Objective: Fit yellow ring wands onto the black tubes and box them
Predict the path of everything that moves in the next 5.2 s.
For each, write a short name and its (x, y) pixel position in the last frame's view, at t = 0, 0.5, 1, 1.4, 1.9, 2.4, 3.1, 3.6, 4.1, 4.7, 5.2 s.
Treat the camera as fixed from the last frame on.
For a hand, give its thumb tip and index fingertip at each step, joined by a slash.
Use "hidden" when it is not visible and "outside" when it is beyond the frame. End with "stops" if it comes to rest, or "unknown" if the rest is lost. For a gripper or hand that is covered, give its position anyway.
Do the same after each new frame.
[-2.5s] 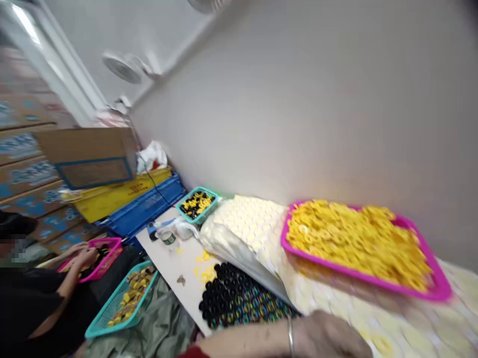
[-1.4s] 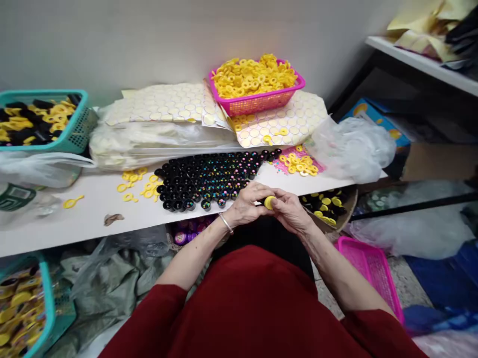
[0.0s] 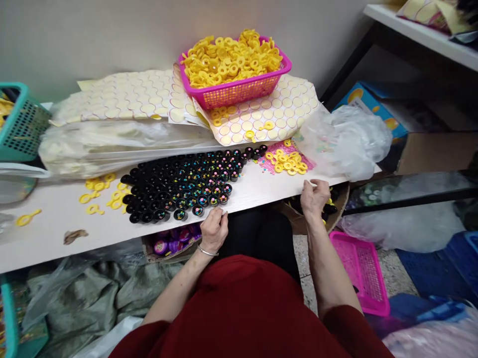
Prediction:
black tube: (223, 199) (223, 199) (226, 199) (240, 198) (248, 195) (249, 197) (250, 198) (250, 198) (254, 198) (256, 199) (258, 208)
yellow ring wand: hidden hidden (259, 191) (256, 189) (251, 192) (253, 193) (251, 193) (255, 196) (256, 194) (257, 193) (261, 203)
left hand: (224, 213)/(226, 212) (225, 211)/(222, 202) (232, 204)/(226, 196) (242, 202)/(241, 197) (246, 200)/(249, 193) (248, 188)/(249, 198) (248, 188)/(251, 195) (250, 188)/(253, 198) (257, 197)/(254, 197) (257, 200)/(258, 199) (263, 209)/(261, 209)
right hand: (305, 180)/(306, 180) (279, 169)/(277, 171) (261, 183)/(259, 187) (252, 190)/(255, 190) (248, 195)/(245, 191) (247, 196)/(247, 189) (248, 182)/(248, 188) (262, 199)/(262, 199) (264, 198)/(265, 202) (253, 197)/(252, 195) (255, 209)/(253, 199)

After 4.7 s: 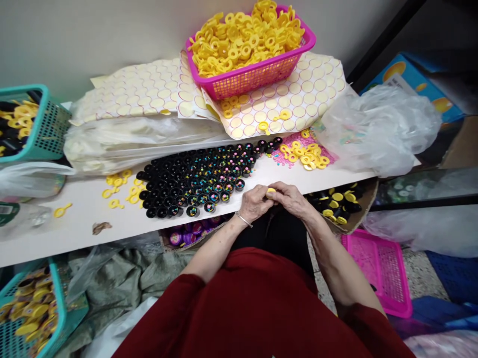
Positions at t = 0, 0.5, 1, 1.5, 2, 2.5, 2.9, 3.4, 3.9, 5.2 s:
black tube: (269, 196) (271, 206) (275, 210) (292, 213) hidden hidden hidden hidden hidden hidden
yellow ring wand: (271, 190) (275, 201) (279, 206) (296, 210) hidden hidden hidden hidden hidden hidden
black tube: (239, 184) (239, 184) (239, 184) (239, 184) (253, 187) (267, 190) (266, 186) (274, 186) (275, 186) (276, 190)
yellow ring wand: hidden hidden hidden hidden hidden hidden (290, 180) (285, 177) (288, 174) (283, 188)
left hand: (271, 197)/(271, 196) (277, 207)/(275, 206) (279, 211)/(284, 206) (291, 220)/(286, 210) (242, 187)/(243, 179) (268, 194)/(268, 190) (273, 192)/(270, 183) (279, 196)/(276, 181) (279, 191)/(277, 185) (276, 181)/(280, 184)
right hand: (266, 194)/(266, 192) (269, 208)/(267, 197) (273, 211)/(272, 201) (289, 211)/(289, 200) (339, 184)/(346, 184) (303, 161)/(307, 157) (286, 181)/(289, 189) (290, 183)/(288, 181) (283, 176)/(285, 173) (276, 186)/(275, 184)

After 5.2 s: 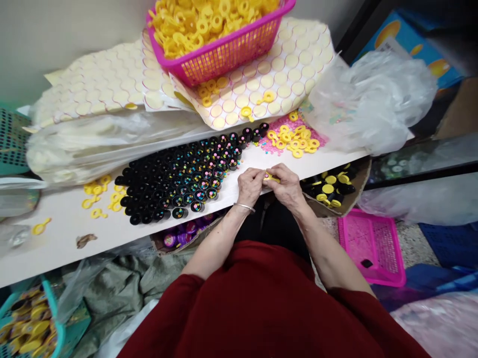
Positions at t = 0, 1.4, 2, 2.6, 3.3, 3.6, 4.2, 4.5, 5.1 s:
black tube: (265, 181) (270, 195) (282, 211) hidden hidden hidden hidden hidden hidden
yellow ring wand: (270, 178) (273, 191) (287, 208) hidden hidden hidden hidden hidden hidden
black tube: hidden hidden hidden hidden hidden (266, 151) (266, 168) stops
left hand: (263, 171)/(267, 174) (276, 194)/(274, 195) (291, 215)/(289, 216) (258, 141)/(260, 138) (261, 137)/(261, 135) (264, 154)/(268, 148) (269, 173)/(269, 164) (273, 178)/(269, 167) (272, 177)/(271, 169)
right hand: (263, 178)/(262, 175) (267, 201)/(266, 188) (277, 215)/(275, 206) unknown

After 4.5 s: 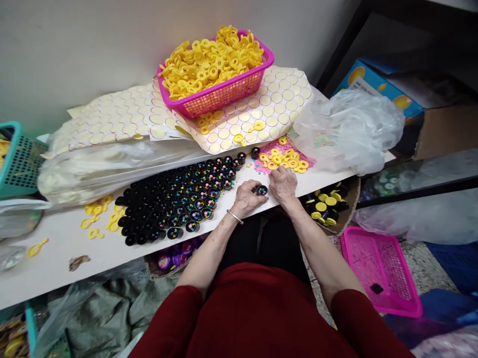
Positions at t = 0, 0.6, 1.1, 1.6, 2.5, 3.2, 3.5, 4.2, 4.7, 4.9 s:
yellow ring wand: (281, 177) (281, 177) (281, 177) (281, 177) (281, 177) (281, 177) (281, 177) (281, 177) (282, 176) (263, 186)
left hand: (266, 198)/(263, 188) (266, 197)/(264, 189) (266, 198)/(264, 190) (266, 198)/(264, 190) (266, 199)/(265, 190) (265, 196)/(265, 194) (264, 196)/(266, 192) (267, 197)/(265, 193) (260, 197)/(263, 187) (250, 191)/(254, 183)
right hand: (271, 174)/(269, 176) (273, 188)/(273, 192) (278, 187)/(275, 189) (275, 189)/(273, 192) (277, 190)/(275, 192) (264, 189)/(261, 191) (264, 190)/(261, 192) (268, 188)/(266, 188) (276, 178)/(282, 177) (263, 188)/(268, 185)

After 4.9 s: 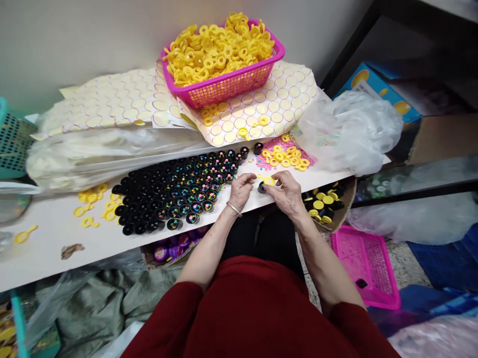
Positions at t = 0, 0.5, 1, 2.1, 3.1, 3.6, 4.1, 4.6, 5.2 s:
black tube: (262, 187) (264, 189) (264, 189) (266, 201) (278, 269) (258, 252) (263, 235) (272, 238) (274, 240)
yellow ring wand: (267, 181) (265, 184) (262, 184) (270, 197) (283, 273) (261, 254) (267, 235) (277, 236) (278, 238)
left hand: (252, 185)/(257, 177) (263, 179)/(260, 180) (266, 181)/(261, 182) (276, 208)/(273, 198) (283, 275)/(287, 267) (264, 258)/(264, 255) (268, 238)/(269, 238) (280, 241)/(277, 241) (281, 239)/(277, 243)
right hand: (266, 183)/(271, 180) (261, 187)/(264, 184) (269, 177)/(264, 183) (275, 195)/(275, 196) (284, 262)/(276, 258) (257, 256)/(256, 242) (265, 239)/(263, 222) (272, 243)/(271, 225) (273, 243)/(272, 227)

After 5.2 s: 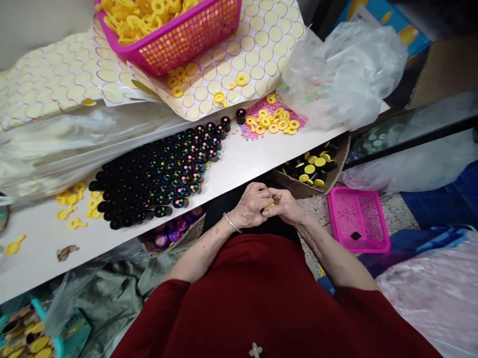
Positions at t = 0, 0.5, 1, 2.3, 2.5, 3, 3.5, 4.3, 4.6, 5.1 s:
black tube: (265, 211) (265, 200) hidden hidden hidden hidden hidden hidden hidden hidden
yellow ring wand: (269, 208) (270, 198) hidden hidden hidden hidden hidden hidden hidden hidden
black tube: (240, 116) (240, 116) (240, 116) (248, 163) (249, 163) (250, 163) (248, 164) (249, 167) (249, 167) (253, 170)
yellow ring wand: hidden hidden hidden (272, 127) (272, 127) (269, 143) (266, 159) (246, 160) stops
left hand: (272, 208)/(269, 213) (274, 204)/(276, 197) (253, 177)/(253, 175) (255, 166)/(250, 155) (254, 168)/(250, 156) (253, 169)/(251, 158) (254, 169)/(250, 157) (249, 170)/(250, 167) (245, 163)/(248, 169) (252, 154)/(249, 170)
right hand: (264, 214)/(262, 199) (268, 199)/(263, 191) (308, 140)/(314, 139) (267, 131)/(269, 127) (267, 130)/(270, 126) (268, 158)/(262, 154) (264, 161)/(267, 158) (248, 166)/(246, 159) (248, 166)/(244, 163) (251, 157)/(250, 158)

